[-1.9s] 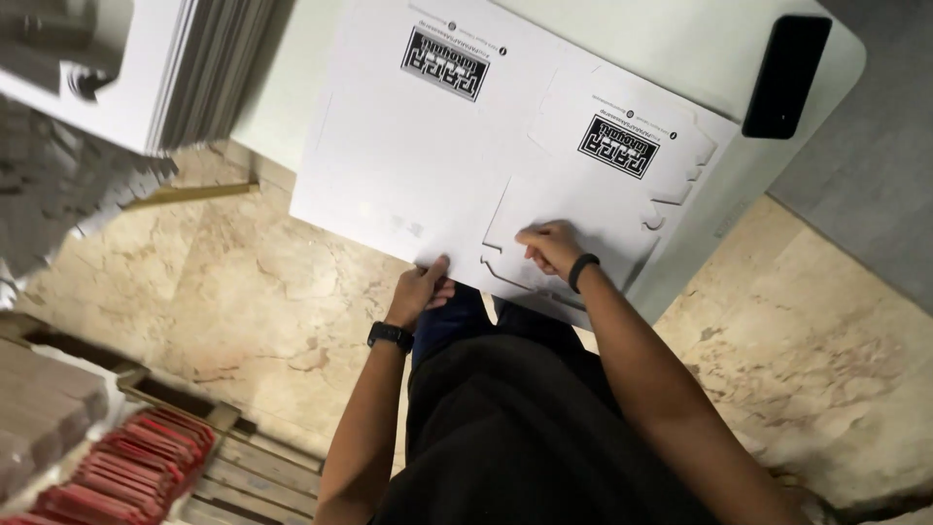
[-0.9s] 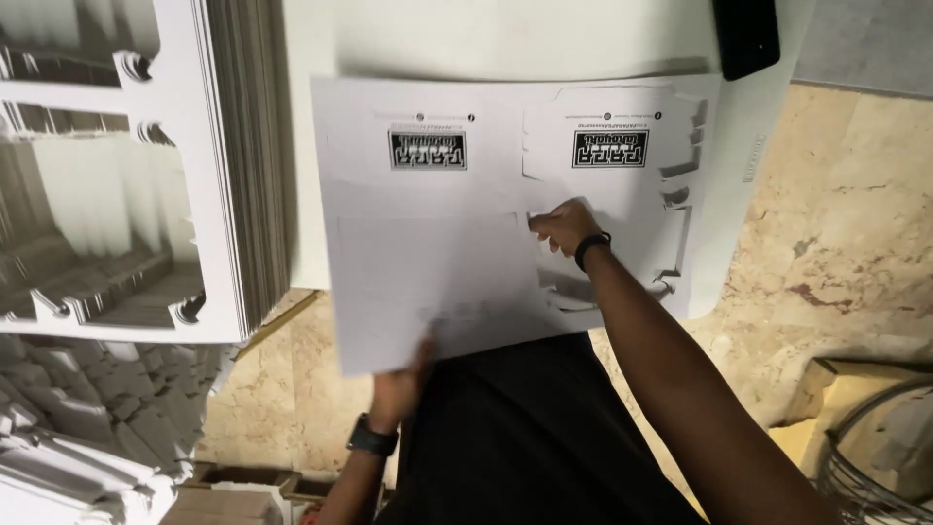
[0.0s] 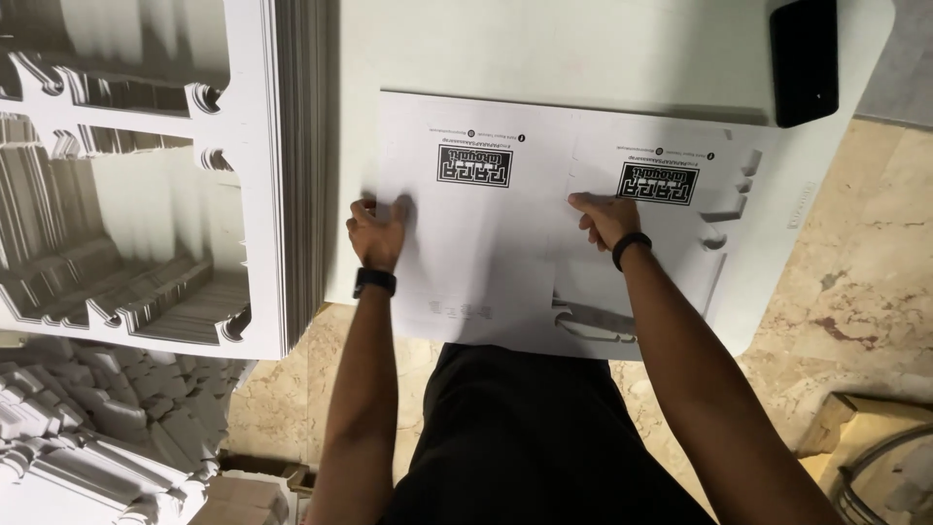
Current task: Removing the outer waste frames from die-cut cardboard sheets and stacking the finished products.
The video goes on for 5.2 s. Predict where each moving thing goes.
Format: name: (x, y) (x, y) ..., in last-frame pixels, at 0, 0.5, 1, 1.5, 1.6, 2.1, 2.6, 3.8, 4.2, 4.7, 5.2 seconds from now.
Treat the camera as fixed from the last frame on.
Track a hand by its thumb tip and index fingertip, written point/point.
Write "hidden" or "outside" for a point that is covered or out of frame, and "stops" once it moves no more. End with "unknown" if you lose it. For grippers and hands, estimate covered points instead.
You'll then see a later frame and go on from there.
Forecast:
stack of white die-cut cardboard sheets: (542, 226) (542, 222) (539, 232) (563, 255) (562, 255) (549, 242) (560, 239) (557, 243) (550, 233) stops
left hand: (404, 203)/(373, 205) (400, 193)/(376, 202) (401, 218)/(378, 230) (522, 306)/(490, 331) (482, 280)/(458, 319) (416, 230)/(402, 236) (518, 283)/(498, 313) (452, 270)/(446, 283) (413, 263)/(397, 278) (395, 240)/(372, 238) (410, 230)/(397, 241)
right hand: (572, 201)/(577, 213) (570, 194)/(579, 218) (572, 204)/(579, 214) (585, 205)/(582, 224) (586, 218)/(586, 235) (583, 233)/(595, 255) (584, 229)/(596, 250) (577, 235)/(589, 250) stops

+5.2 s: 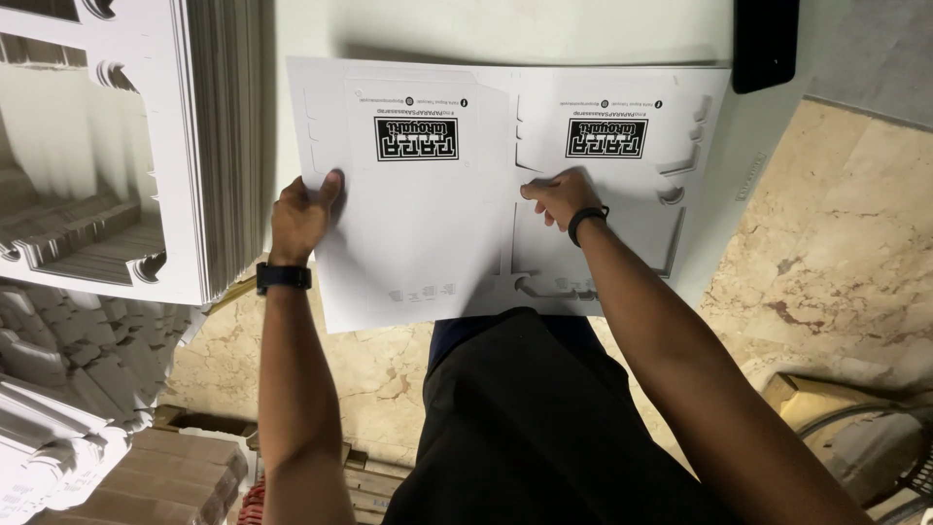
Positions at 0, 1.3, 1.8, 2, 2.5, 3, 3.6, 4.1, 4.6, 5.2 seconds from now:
stack of white die-cut cardboard sheets: (491, 193) (505, 189) (502, 190) (501, 189) (518, 197) (496, 195) (499, 190) (505, 189) (509, 202) (497, 186)
left hand: (347, 175)/(336, 188) (358, 179)/(317, 171) (354, 165)/(319, 171) (356, 164)/(319, 168) (473, 256)/(455, 261) (348, 189)/(305, 182) (349, 196)/(324, 183) (344, 179)/(328, 186) (430, 280)/(418, 286) (359, 191)/(331, 193)
right hand: (522, 192)/(534, 209) (532, 192)/(541, 201) (530, 194)/(537, 199) (531, 194)/(538, 200) (537, 196)/(540, 210) (534, 196)/(535, 202) (529, 194)/(537, 200) (537, 190)/(542, 197) (553, 188)/(553, 190) (524, 188)/(535, 196)

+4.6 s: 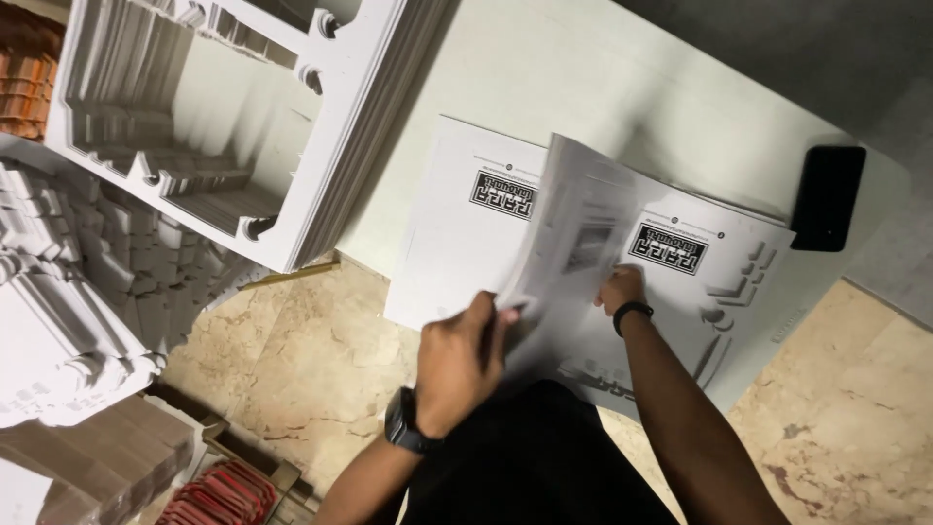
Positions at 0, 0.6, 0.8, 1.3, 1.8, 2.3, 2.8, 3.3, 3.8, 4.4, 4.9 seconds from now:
stack of white die-cut cardboard sheets: (571, 277) (559, 261) (559, 259) (557, 262) (564, 266) (564, 276) (573, 274) (552, 265) (555, 262) (558, 287) (571, 284)
bunch of white printed box blanks: (656, 295) (652, 291) (651, 291) (650, 290) (653, 291) (651, 299) (650, 296) (649, 294) (654, 292) (622, 305) (637, 293)
left hand: (514, 315)/(498, 318) (438, 226)/(412, 220) (437, 225)/(410, 218) (436, 225)/(408, 217) (469, 227)/(458, 241) (528, 280)/(492, 305) (492, 265)/(455, 266) (437, 221)/(407, 212) (455, 215)/(435, 209) (540, 342)/(518, 356) (454, 268)/(429, 291)
right hand: (601, 280)/(600, 282) (583, 270)/(589, 281) (584, 270)/(589, 281) (584, 271)/(588, 281) (589, 274)/(588, 282) (586, 275)/(585, 287) (590, 280)/(587, 287) (583, 275)/(583, 282) (586, 273)/(586, 281) (583, 301)/(579, 294) (680, 259)/(677, 263)

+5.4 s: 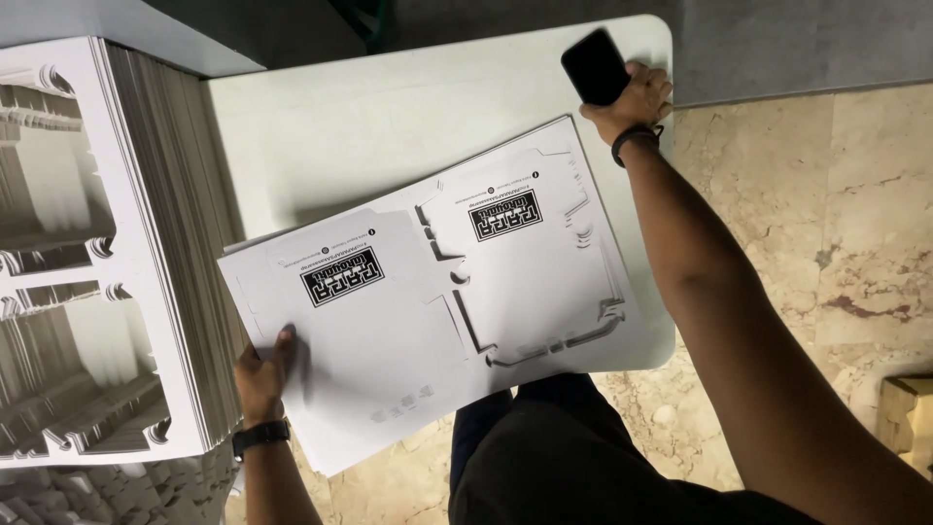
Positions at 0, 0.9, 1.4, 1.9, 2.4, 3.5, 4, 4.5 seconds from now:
stack of white die-cut cardboard sheets: (426, 292) (428, 275) (427, 276) (425, 269) (416, 295) (449, 288) (448, 280) (448, 280)
bunch of white printed box blanks: (522, 262) (517, 256) (512, 264) (511, 262) (521, 309) hidden (811, 428) (199, 489)
black smartphone: (602, 76) (611, 105) stops
left hand: (287, 328)/(288, 337) (560, 372)/(567, 323) (573, 385)/(567, 341) (553, 387)/(547, 355) (485, 399)/(479, 362) (546, 430)/(540, 404) (556, 497)/(540, 363) outside
right hand: (584, 110)/(622, 71) (598, 318)/(622, 307) (596, 329)/(606, 317) (568, 337)/(598, 327) (549, 381)/(548, 371) unknown

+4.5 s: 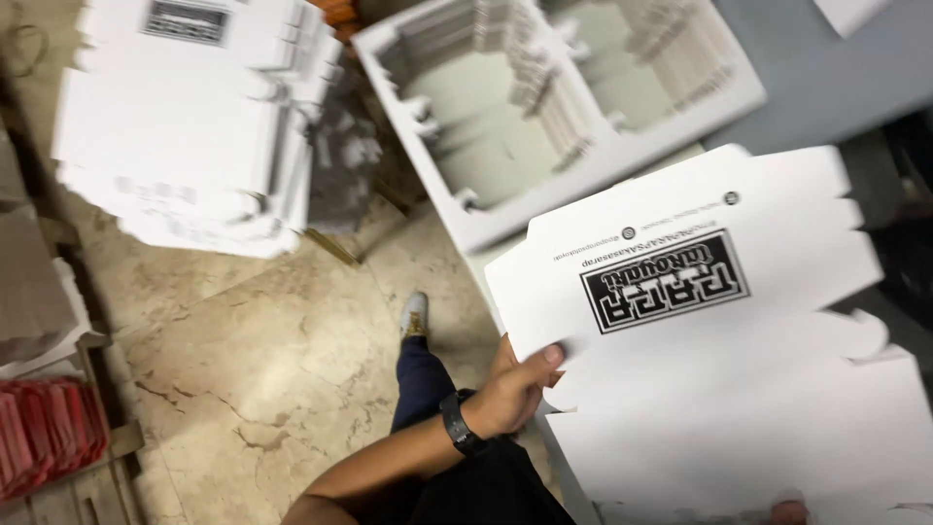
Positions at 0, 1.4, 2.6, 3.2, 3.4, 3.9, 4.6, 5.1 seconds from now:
bunch of white printed box blanks: (707, 365) (316, 133) hidden hidden hidden hidden hidden hidden
left hand: (559, 354)/(565, 326) (443, 243)/(447, 230) (549, 415)/(530, 405) (529, 408)/(523, 403) (549, 417)/(533, 408) (563, 441)/(538, 431) (598, 439)/(616, 404) (510, 353)/(487, 351)
right hand: outside/(721, 474) (619, 480)/(629, 477) outside outside outside outside outside outside

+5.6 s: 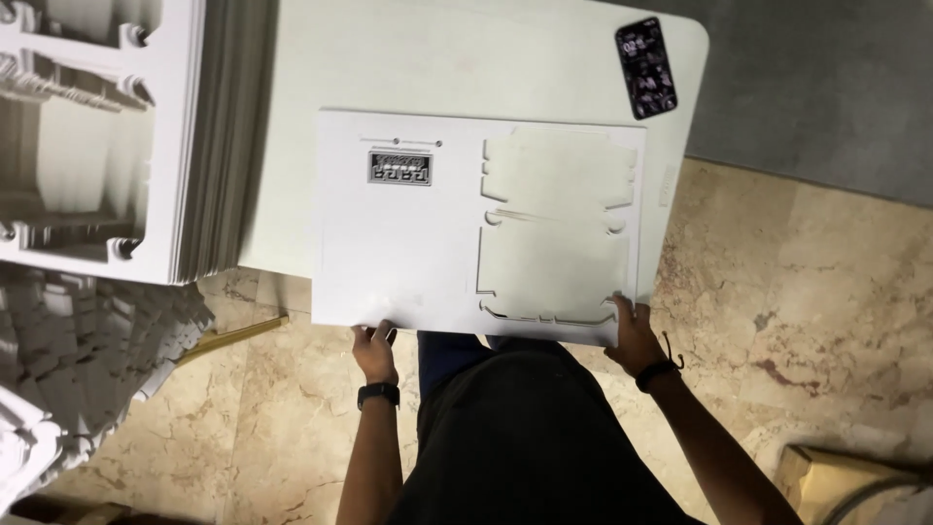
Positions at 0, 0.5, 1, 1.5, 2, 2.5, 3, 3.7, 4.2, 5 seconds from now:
left hand: (387, 320)/(363, 317) (360, 316)/(309, 278) (342, 317)/(313, 286) (339, 316)/(313, 291) (340, 315)/(312, 292) (340, 316)/(313, 293) (339, 317)/(312, 293) (338, 317)/(312, 293) (334, 315)/(312, 296) (376, 285)/(371, 301)
right hand: (601, 352)/(614, 293) (602, 356)/(616, 298) (607, 357)/(620, 300) (601, 346)/(619, 298) (606, 345)/(618, 302) (615, 352)/(628, 305) (611, 347)/(624, 303) (620, 354)/(625, 296) (609, 350)/(619, 296) (535, 297)/(527, 260)

